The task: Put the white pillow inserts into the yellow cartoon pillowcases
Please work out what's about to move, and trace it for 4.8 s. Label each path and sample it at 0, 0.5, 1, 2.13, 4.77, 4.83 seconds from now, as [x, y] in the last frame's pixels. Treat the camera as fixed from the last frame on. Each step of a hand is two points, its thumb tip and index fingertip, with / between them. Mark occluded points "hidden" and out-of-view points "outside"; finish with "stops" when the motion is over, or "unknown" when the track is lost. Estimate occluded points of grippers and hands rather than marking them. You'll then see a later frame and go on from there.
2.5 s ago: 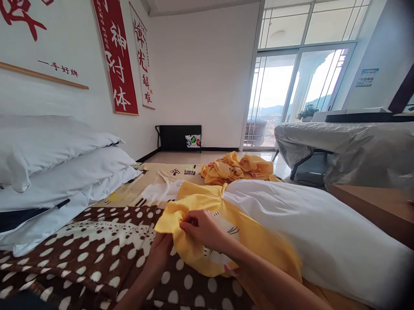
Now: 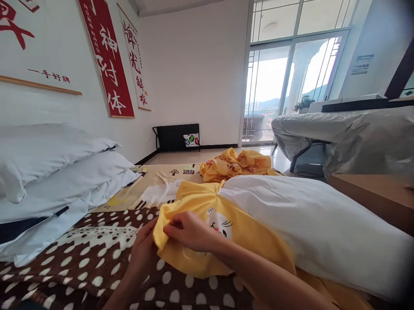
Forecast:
yellow rabbit pillowcase: [220, 229] [219, 229] [221, 227] [218, 230] [207, 229] [205, 230]
left hand: [164, 226]/[165, 217] [166, 224]/[166, 229] [171, 235]/[173, 224] [171, 235]/[168, 233] [193, 228]/[196, 232] [191, 223]/[196, 232]
right hand: [167, 224]/[177, 233] [161, 228]/[173, 234] [171, 222]/[177, 231] [172, 237]/[172, 244] [206, 226]/[214, 216] [206, 228]/[214, 220]

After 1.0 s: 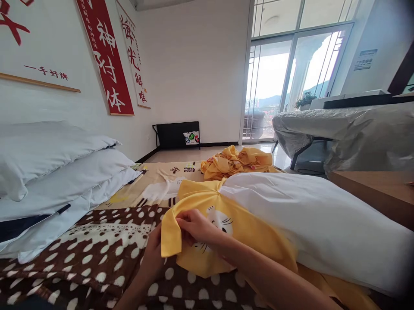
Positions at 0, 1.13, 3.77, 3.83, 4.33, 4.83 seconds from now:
yellow rabbit pillowcase: [223, 226] [221, 228] [209, 227] [208, 229] [203, 233] [195, 239]
left hand: [174, 234]/[175, 222] [174, 233]/[171, 231] [195, 226]/[199, 231] [193, 221]/[198, 230] [181, 217]/[178, 214] [172, 242]/[169, 236]
right hand: [174, 220]/[180, 230] [175, 236]/[175, 242] [208, 225]/[217, 215] [209, 227]/[217, 218] [197, 228]/[199, 230] unknown

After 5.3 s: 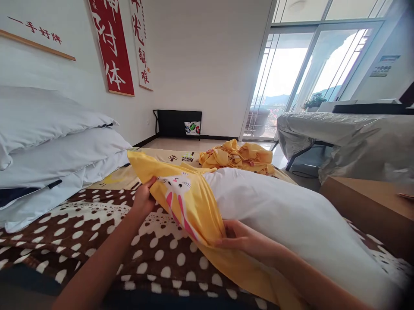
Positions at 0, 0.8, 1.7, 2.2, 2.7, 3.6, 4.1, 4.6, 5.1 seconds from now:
yellow rabbit pillowcase: [191, 207] [201, 215] [196, 222] [187, 222] [187, 217] [192, 219] [186, 219] [183, 220] [188, 223]
left hand: [157, 181]/[159, 176] [173, 198]/[178, 206] [167, 212]/[169, 209] [186, 230]/[182, 239] [183, 216]/[186, 218] [172, 205]/[169, 199] [176, 217]/[177, 209] [192, 236]/[193, 232] [177, 218]/[175, 210]
right hand: [220, 237]/[215, 234] [214, 186]/[215, 185] [216, 206]/[211, 211] [197, 239]/[189, 240] [195, 223]/[193, 227] [212, 234]/[206, 227] [194, 236]/[193, 237] [186, 219]/[187, 225] [198, 218]/[200, 221]

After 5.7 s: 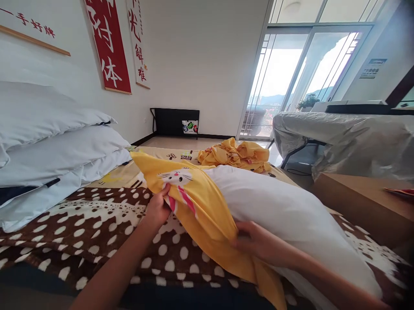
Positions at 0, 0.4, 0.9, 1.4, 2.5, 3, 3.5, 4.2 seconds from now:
yellow rabbit pillowcase: [199, 208] [195, 219] [187, 222] [185, 219] [196, 198] [200, 197] [197, 202] [200, 206]
white pillow insert: [285, 220] [285, 220] [285, 220] [266, 216] [380, 220] [392, 242] hidden hidden
left hand: [171, 185]/[172, 178] [171, 219]/[169, 212] [169, 231]/[167, 242] [170, 236]/[170, 237] [146, 185]/[137, 175] [167, 175]/[164, 172] [156, 184]/[149, 172] [157, 182]/[145, 176]
right hand: [229, 248]/[229, 248] [230, 234]/[234, 239] [224, 185]/[227, 186] [221, 185]/[221, 181] [275, 196]/[259, 188] [261, 137]/[247, 143] [228, 171]/[228, 176] [243, 154]/[244, 159]

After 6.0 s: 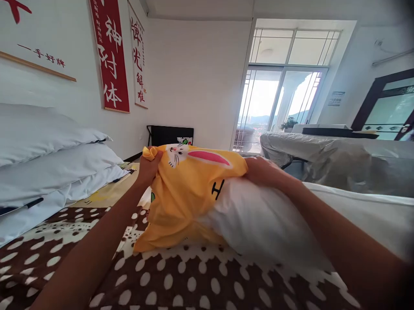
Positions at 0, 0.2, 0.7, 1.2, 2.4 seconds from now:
yellow rabbit pillowcase: [188, 189] [191, 183] [196, 189] [196, 191] [195, 213]
white pillow insert: [275, 222] [279, 208] [283, 216] [284, 221] [308, 245]
left hand: [164, 152]/[159, 152] [168, 149]/[163, 151] [170, 164]/[170, 160] [168, 158]/[166, 156] [172, 179]/[170, 181]

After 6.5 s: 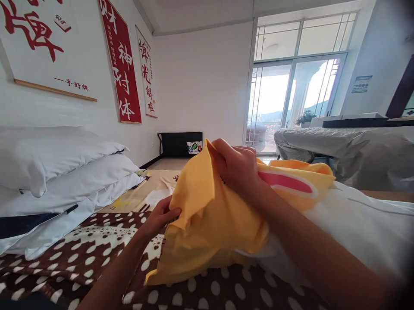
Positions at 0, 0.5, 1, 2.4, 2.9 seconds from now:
yellow rabbit pillowcase: [223, 215] [217, 215] [214, 215] [214, 210] [213, 224]
white pillow insert: [330, 232] [332, 232] [337, 235] [350, 236] [335, 246]
left hand: [183, 213]/[187, 204] [178, 204]/[176, 211] [165, 229]/[171, 231] [166, 184]/[160, 193] [167, 190]/[165, 197]
right hand: [211, 145]/[217, 160] [203, 145]/[218, 161] [199, 143]/[209, 161] [208, 144]/[218, 159] [175, 175]/[185, 177]

